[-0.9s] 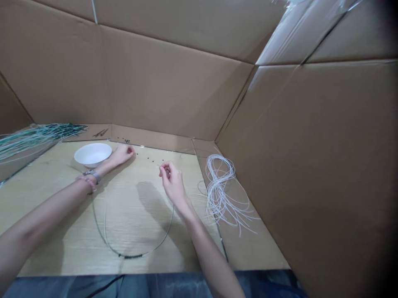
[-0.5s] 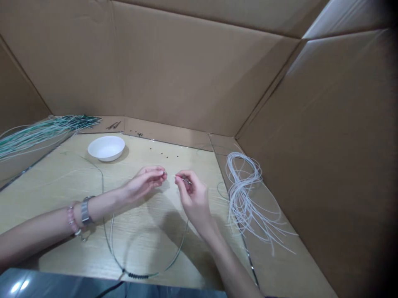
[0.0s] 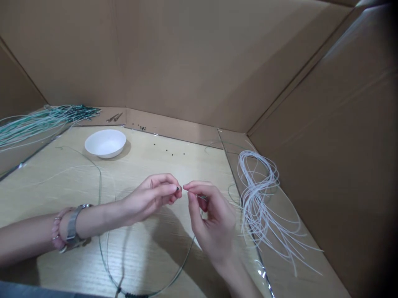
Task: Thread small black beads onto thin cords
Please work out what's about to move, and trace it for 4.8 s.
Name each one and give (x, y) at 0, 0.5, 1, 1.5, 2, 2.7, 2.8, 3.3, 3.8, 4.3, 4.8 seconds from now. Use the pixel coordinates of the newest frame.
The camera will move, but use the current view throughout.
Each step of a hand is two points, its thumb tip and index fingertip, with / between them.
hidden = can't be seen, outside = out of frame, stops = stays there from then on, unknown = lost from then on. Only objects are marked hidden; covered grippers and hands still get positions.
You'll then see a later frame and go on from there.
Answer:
thin green cord with black beads: (147, 295) (146, 295) (145, 293) (144, 292) (143, 292) (143, 297) stops
left hand: (181, 187)/(178, 192) (182, 194)/(180, 196) (179, 192)/(178, 200) (179, 191)/(177, 199) (180, 192)/(178, 200) (180, 198)/(181, 193) (180, 198)/(182, 192) (178, 190)/(178, 189) (182, 197)/(179, 195) (181, 193)/(175, 193) (179, 191)/(176, 191)
right hand: (190, 193)/(186, 192) (187, 201)/(185, 202) (187, 199)/(184, 201) (185, 199)/(183, 200) (185, 201)/(180, 203) (184, 196)/(182, 199) (183, 196)/(183, 199) (184, 194)/(177, 194) (185, 193)/(173, 185) (200, 193)/(197, 196) (185, 195)/(182, 202)

